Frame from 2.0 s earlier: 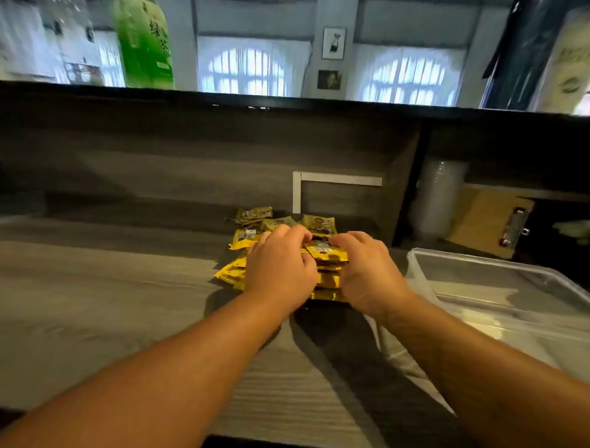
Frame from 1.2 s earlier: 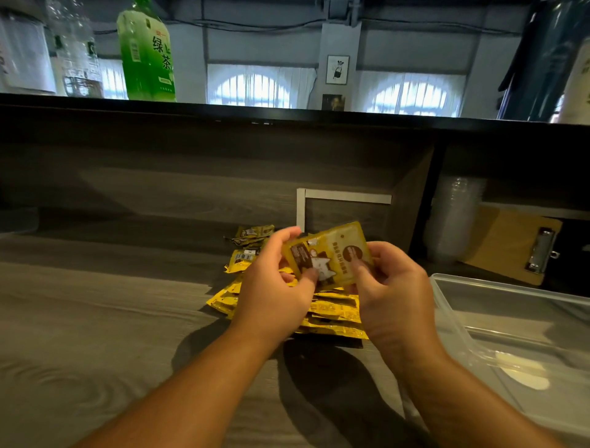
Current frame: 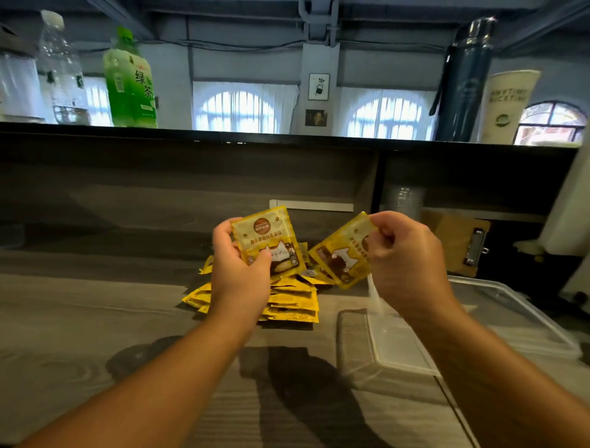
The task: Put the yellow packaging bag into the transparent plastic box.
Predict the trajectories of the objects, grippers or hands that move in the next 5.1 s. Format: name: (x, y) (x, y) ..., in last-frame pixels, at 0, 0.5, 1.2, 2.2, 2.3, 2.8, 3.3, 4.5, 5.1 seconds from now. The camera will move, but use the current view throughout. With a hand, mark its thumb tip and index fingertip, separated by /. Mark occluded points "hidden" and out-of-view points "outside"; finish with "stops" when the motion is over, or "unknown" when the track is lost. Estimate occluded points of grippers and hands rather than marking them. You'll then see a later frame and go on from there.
yellow cat-print packet: (268, 245) (408, 250) (359, 291) (327, 299) stops
yellow cat-print packet: (346, 251) (476, 262) (415, 295) (355, 297) (350, 303) stops
yellow cat-print packet: hidden hidden hidden hidden hidden (251, 268) (219, 251) (385, 265) (393, 297)
yellow cat-print packet: hidden hidden hidden hidden hidden hidden hidden (445, 225) (441, 278)
left hand: (266, 245)/(244, 216) (386, 247)/(395, 222) (343, 280)/(363, 266) (251, 281)/(257, 265) (254, 282)/(257, 268) (236, 260)/(245, 254) (205, 246)/(200, 241) (368, 256)/(383, 238) (386, 281)/(377, 274)
right hand: (374, 224)/(361, 218) (496, 256)/(483, 244) (427, 278)/(416, 265) (349, 281)/(331, 254) (343, 283)/(325, 251) (291, 280)/(286, 275) (284, 284)/(269, 276) (457, 213)/(453, 210) (425, 272)/(420, 246)

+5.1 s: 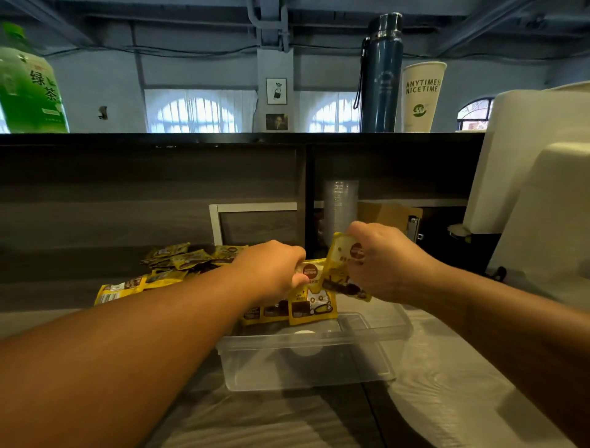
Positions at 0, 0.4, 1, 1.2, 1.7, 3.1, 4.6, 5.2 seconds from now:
yellow cat-print packet: (313, 293) (302, 295) (293, 306) (293, 306) (293, 306) (293, 306) hidden hidden
yellow cat-print packet: (348, 268) (342, 293) (353, 304) (353, 304) (353, 304) (353, 304) (353, 304) hidden
yellow cat-print packet: hidden hidden hidden hidden (130, 280) (135, 247) (266, 296) (255, 312)
yellow cat-print packet: hidden hidden hidden hidden hidden (173, 223) (312, 284) (290, 292)
left hand: (312, 276)/(304, 271) (309, 278)/(305, 269) (161, 282)/(167, 256) (141, 301)/(140, 278) (106, 268)/(113, 308) (165, 251)/(161, 238) (264, 283)/(269, 254) (272, 286)/(278, 265)
right hand: (344, 263)/(340, 237) (326, 280)/(321, 252) (246, 266)/(230, 239) (191, 279)/(175, 251) (194, 298)/(189, 292) (151, 227)/(158, 234) (307, 276)/(292, 250) (280, 275)/(285, 252)

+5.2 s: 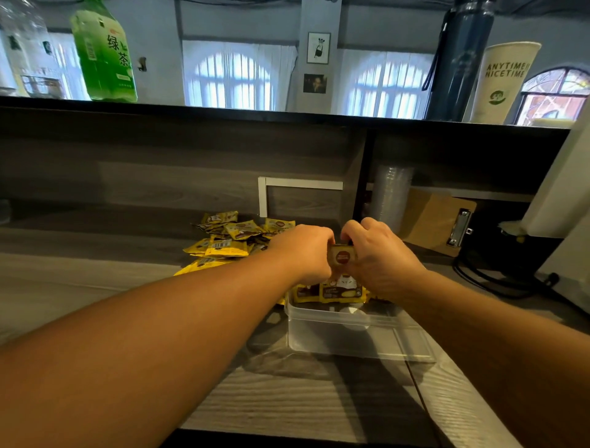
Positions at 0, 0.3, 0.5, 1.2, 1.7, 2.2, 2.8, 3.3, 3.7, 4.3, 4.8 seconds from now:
yellow cat-print packet: (343, 275) (340, 278) (341, 277) (347, 279) (350, 279) (349, 277) hidden hidden hidden hidden (344, 289)
yellow cat-print packet: hidden hidden hidden hidden hidden hidden hidden (202, 239) (182, 234) (193, 217) (335, 245)
yellow cat-print packet: hidden hidden hidden hidden hidden hidden hidden hidden hidden (253, 228) (402, 220)
left hand: (326, 267)/(331, 248) (325, 261)/(331, 248) (331, 261)/(333, 247) (338, 268)/(341, 250) (349, 293)/(343, 249) (356, 284)/(347, 230) (220, 270)/(229, 242) (191, 239)/(200, 231) (159, 225)/(170, 228) (172, 211)/(168, 199) (327, 225)/(339, 215)
right hand: (334, 259)/(341, 238) (346, 249)/(358, 242) (352, 239)/(379, 228) (378, 268)/(374, 251) (366, 302)/(361, 248) (362, 298)/(361, 244) (264, 263)/(257, 234) (250, 285)/(246, 269) (228, 282)/(225, 266) (273, 209)/(270, 225) (415, 208)/(419, 201)

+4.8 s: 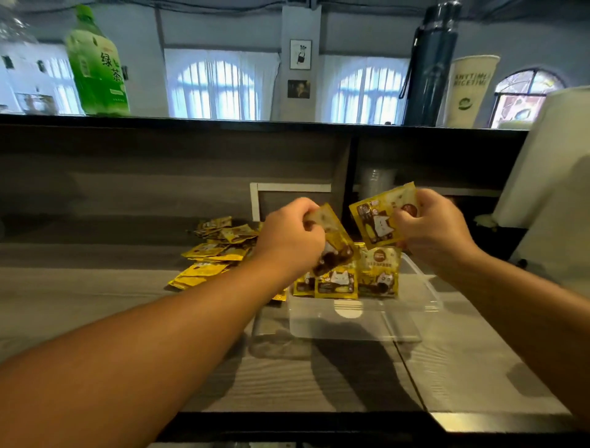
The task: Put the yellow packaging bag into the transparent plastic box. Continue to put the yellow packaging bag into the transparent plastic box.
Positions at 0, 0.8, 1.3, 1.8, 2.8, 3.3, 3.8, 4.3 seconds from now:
yellow cat-print packet: (327, 240) (365, 279) (350, 278) (327, 277) stops
yellow cat-print packet: (384, 216) (407, 252) (382, 272) (352, 271) stops
yellow cat-print packet: hidden hidden hidden hidden (203, 261) (148, 222) (183, 224) (308, 238)
yellow cat-print packet: hidden hidden hidden hidden hidden (216, 254) (231, 239) (356, 202)
left hand: (319, 223)/(329, 214) (365, 291)/(367, 236) (362, 289)/(363, 245) (328, 235)/(322, 213) (183, 256)/(191, 249) (152, 239)/(137, 229) (177, 241)/(158, 225) (280, 223)/(287, 208)
right hand: (396, 205)/(399, 199) (402, 247)/(407, 230) (375, 268)/(377, 235) (356, 260)/(351, 224) (240, 276)/(237, 260) (234, 268)/(220, 248) (251, 230)/(243, 227) (375, 192)/(373, 172)

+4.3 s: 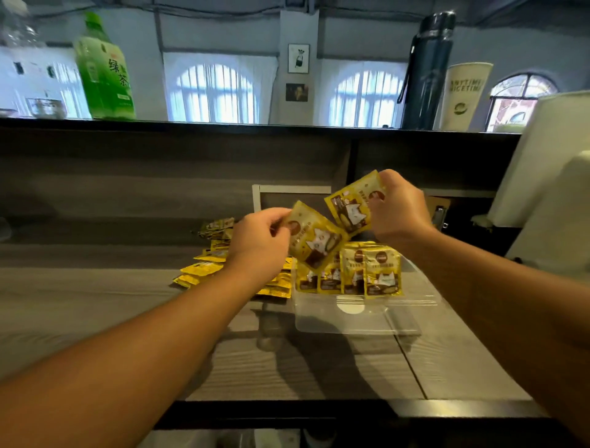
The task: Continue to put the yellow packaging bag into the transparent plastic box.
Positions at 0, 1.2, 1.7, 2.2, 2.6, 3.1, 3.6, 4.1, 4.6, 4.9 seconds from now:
yellow cat-print packet: (313, 236) (325, 270) (313, 283) (314, 275) (314, 268) (314, 268) (314, 268) hidden hidden hidden
yellow cat-print packet: (358, 202) (362, 273) (344, 269) (344, 271) (345, 272) (345, 272) (345, 272) hidden hidden hidden
yellow cat-print packet: hidden hidden hidden hidden (220, 259) (198, 250) (171, 244) (260, 229) (360, 264) (367, 283)
yellow cat-print packet: hidden hidden hidden hidden hidden hidden (230, 264) (308, 246) (431, 262) (422, 264)
left hand: (286, 222)/(292, 208) (317, 279)/(324, 244) (316, 278)/(329, 233) (215, 280)/(221, 247) (214, 273)/(217, 254) (178, 238)/(187, 244) (146, 244)/(152, 239) (261, 218)/(255, 204) (368, 260)/(370, 242) (376, 273)/(379, 243)
right hand: (376, 193)/(374, 174) (351, 271)/(350, 242) (337, 278)/(334, 232) (272, 258)/(261, 231) (236, 296)/(232, 272) (243, 288)/(233, 263) (240, 272)/(232, 244) (338, 232)/(327, 215) (433, 261)/(451, 217) (426, 265)/(438, 239)

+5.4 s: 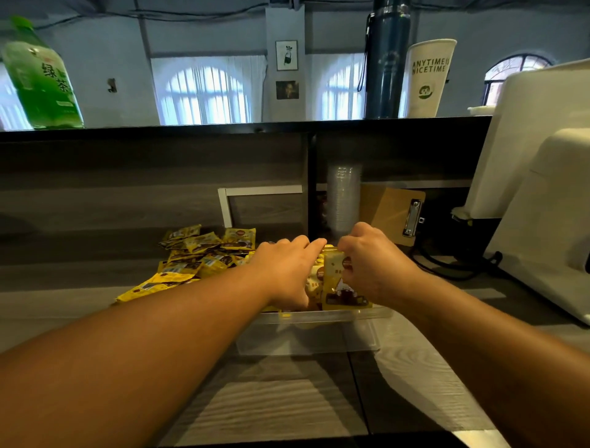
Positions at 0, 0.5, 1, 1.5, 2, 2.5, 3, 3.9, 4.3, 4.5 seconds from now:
yellow cat-print packet: hidden hidden hidden (168, 275) (143, 275) (106, 271) (112, 263) (277, 283) stops
yellow cat-print packet: hidden hidden hidden hidden hidden (165, 278) (168, 260) (340, 240) (314, 277) (300, 279)
left hand: (309, 298)/(326, 234) (315, 295)/(322, 240) (220, 242)/(220, 228) (164, 298)/(165, 274) (117, 269)/(123, 272) (62, 263)/(76, 264) (96, 255)/(99, 259) (280, 261)/(276, 255) (281, 302)/(285, 244) (277, 296)/(285, 249)
right hand: (335, 269)/(334, 247) (326, 296)/(321, 237) (266, 271)/(261, 225) (179, 307)/(173, 273) (179, 313)/(175, 265) (174, 306)/(167, 284) (188, 258)/(179, 248) (341, 241)/(345, 218) (307, 283)/(308, 254) (296, 282)/(296, 255)

